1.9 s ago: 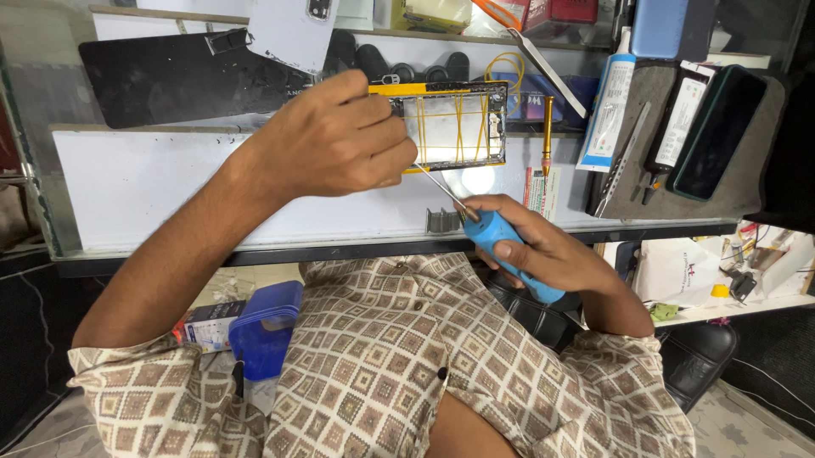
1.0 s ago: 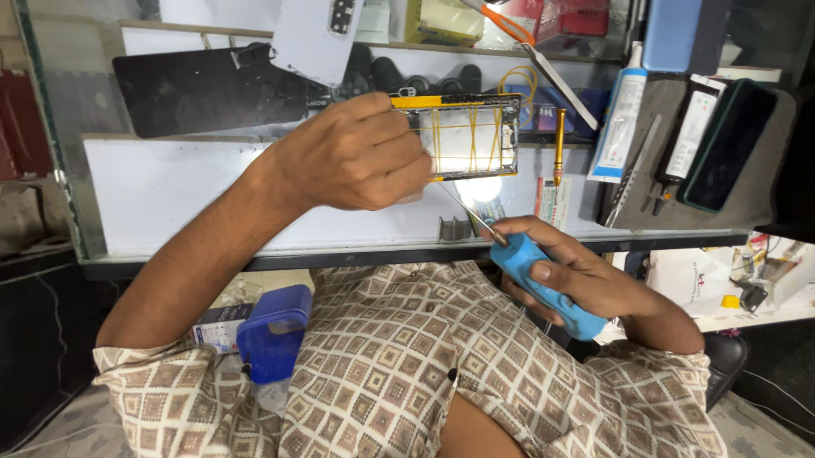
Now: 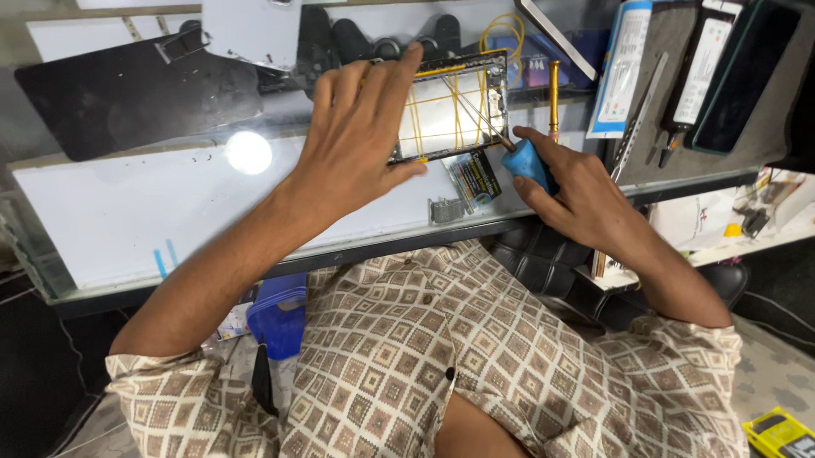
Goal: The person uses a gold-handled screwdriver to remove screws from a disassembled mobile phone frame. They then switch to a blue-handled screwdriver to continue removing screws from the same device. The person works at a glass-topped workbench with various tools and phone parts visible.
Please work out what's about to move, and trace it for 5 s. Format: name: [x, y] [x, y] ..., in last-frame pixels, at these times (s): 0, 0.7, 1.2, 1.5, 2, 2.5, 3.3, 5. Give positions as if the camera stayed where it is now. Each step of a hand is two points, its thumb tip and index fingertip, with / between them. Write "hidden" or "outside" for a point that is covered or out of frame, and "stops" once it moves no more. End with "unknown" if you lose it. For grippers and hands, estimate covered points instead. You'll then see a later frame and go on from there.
blue-handled screwdriver: [532, 169] [538, 159] [540, 150] [531, 147] [512, 168] [501, 170] [521, 246] [509, 232]
left hand: [424, 177]/[410, 51] [419, 175]/[405, 51] [420, 177]/[404, 53] [420, 176]/[402, 48] [427, 177]/[399, 46] [427, 174]/[398, 48] [399, 189]/[402, 181] unknown
right hand: [519, 182]/[520, 128] [528, 178]/[530, 113] [529, 174]/[527, 105] [521, 171]/[520, 100] [506, 186]/[510, 116] [493, 184]/[501, 113] [521, 270]/[480, 209] [500, 250]/[490, 200]

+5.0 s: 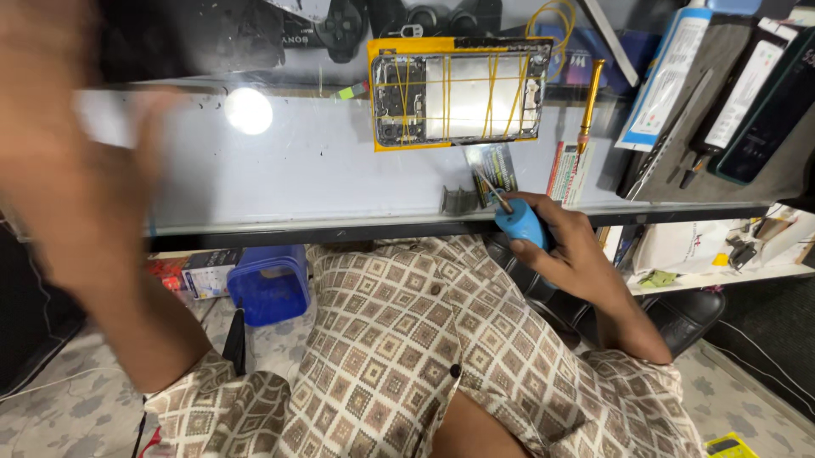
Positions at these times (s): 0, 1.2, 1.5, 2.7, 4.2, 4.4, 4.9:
blue-handled screwdriver: [526, 226] [533, 182] [533, 181] [545, 177] [514, 191] [515, 192] [522, 208]
right hand: [514, 243]/[511, 191] [520, 199]/[540, 153] [521, 198]/[541, 154] [533, 207]/[550, 144] [502, 212]/[525, 165] [501, 212]/[524, 169] [511, 221]/[522, 175]

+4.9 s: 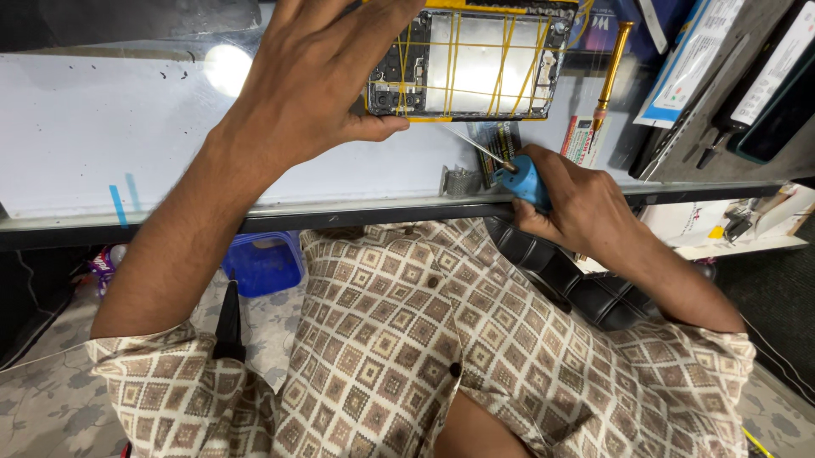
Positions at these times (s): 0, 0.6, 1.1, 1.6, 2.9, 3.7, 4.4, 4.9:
blue-handled screwdriver: [527, 183] [529, 251] [558, 270] [523, 185] [492, 196] [489, 197] [510, 195] [519, 201]
left hand: [393, 134]/[405, 5] [428, 201]/[425, 189] [317, 258]/[304, 259] [257, 139]/[203, 67] [384, 129]/[380, 12] [383, 131]/[381, 7] [382, 135]/[379, 8] [386, 140]/[380, 9]
right hand: [514, 198]/[528, 147] [522, 268]/[487, 220] [559, 308]/[518, 258] [523, 195]/[491, 137] [485, 213]/[462, 145] [485, 215]/[458, 151] [500, 210]/[478, 149] [518, 219]/[490, 155]

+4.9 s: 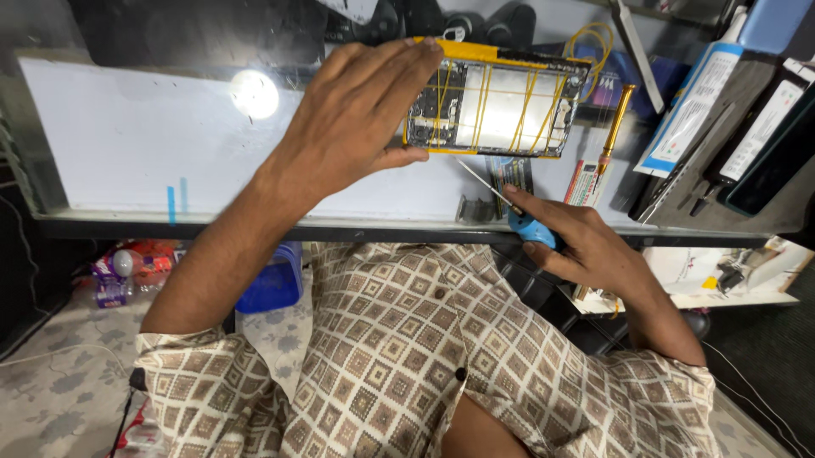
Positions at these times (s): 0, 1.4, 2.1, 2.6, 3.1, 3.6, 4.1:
blue-handled screwdriver: [534, 230] [497, 250] [479, 259] [475, 257] [475, 258] [483, 260] [489, 258]
phone frame with rubber bands: [490, 103] [497, 103] [521, 112] [524, 113] stops
left hand: [419, 164]/[432, 54] [384, 177]/[371, 85] [443, 161]/[452, 66] [444, 161]/[458, 69] stops
right hand: [531, 247]/[511, 186] [489, 256]/[472, 196] [466, 255]/[474, 195] [465, 255]/[475, 189] [465, 256]/[474, 189] [469, 259]/[476, 196] [477, 261]/[481, 199]

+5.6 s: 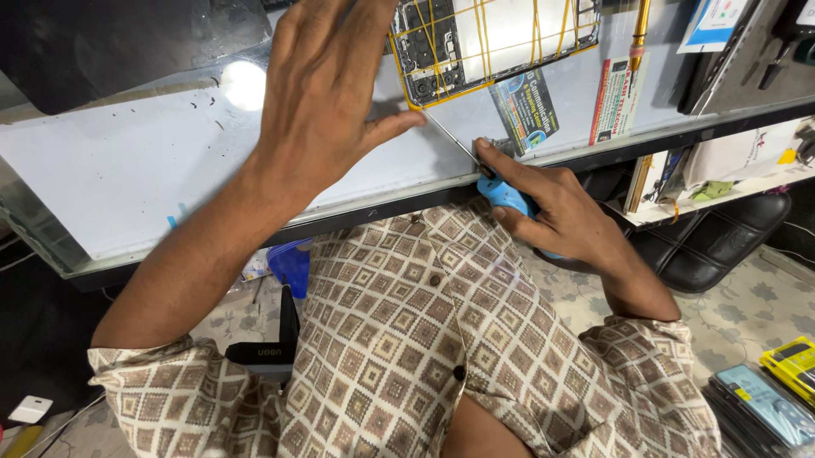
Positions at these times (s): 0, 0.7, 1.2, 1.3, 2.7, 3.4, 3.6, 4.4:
blue-handled screwdriver: [509, 200] [537, 301] [621, 262] [599, 229] [566, 159] [566, 111] stops
gold-handled screwdriver: [641, 23] [641, 23] [641, 23] [641, 23] [641, 23] [641, 23] outside outside
phone frame with rubber bands: [494, 31] [462, 15] [462, 15] [462, 15] [416, 35] stops
left hand: [418, 129]/[397, 1] [388, 287]/[364, 273] [119, 186]/[120, 187] [152, 153]/[162, 149] [474, 112]/outside [472, 114]/[513, 4] [472, 114]/[513, 1] [472, 114]/[505, 2]
right hand: [497, 212]/[482, 142] [544, 333]/[479, 291] [612, 283]/[572, 223] [598, 254]/[569, 187] [549, 144]/[594, 90] [613, 49]/[650, 25] [598, 31]/[623, 12] outside

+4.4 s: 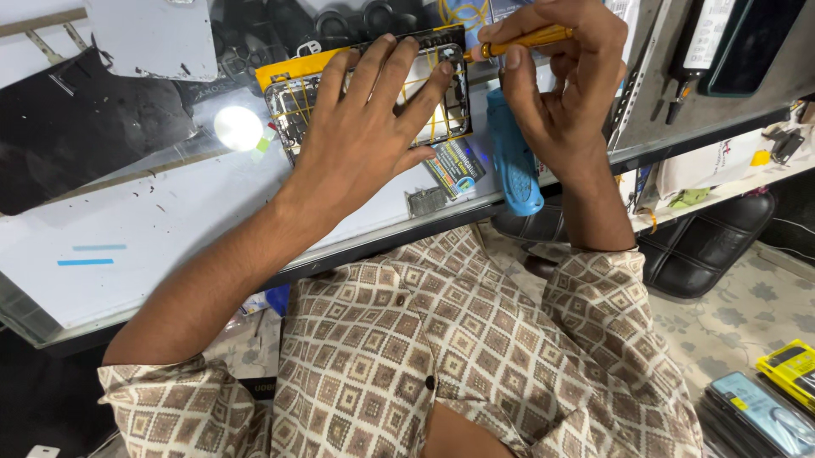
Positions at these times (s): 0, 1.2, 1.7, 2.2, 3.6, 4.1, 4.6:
gold-handled screwdriver: [528, 39] [488, 51] [602, 66] [545, 52] [527, 76] stops
left hand: [431, 159]/[440, 67] [434, 158]/[437, 69] [432, 158]/[440, 69] [432, 155]/[437, 68] [356, 159]/[345, 61] stops
right hand: [512, 38]/[545, 3] [468, 70]/[492, 38] [560, 67]/[662, 7] [537, 62]/[544, 24] [510, 179]/[501, 118] [511, 181]/[506, 114] [517, 184]/[508, 110]

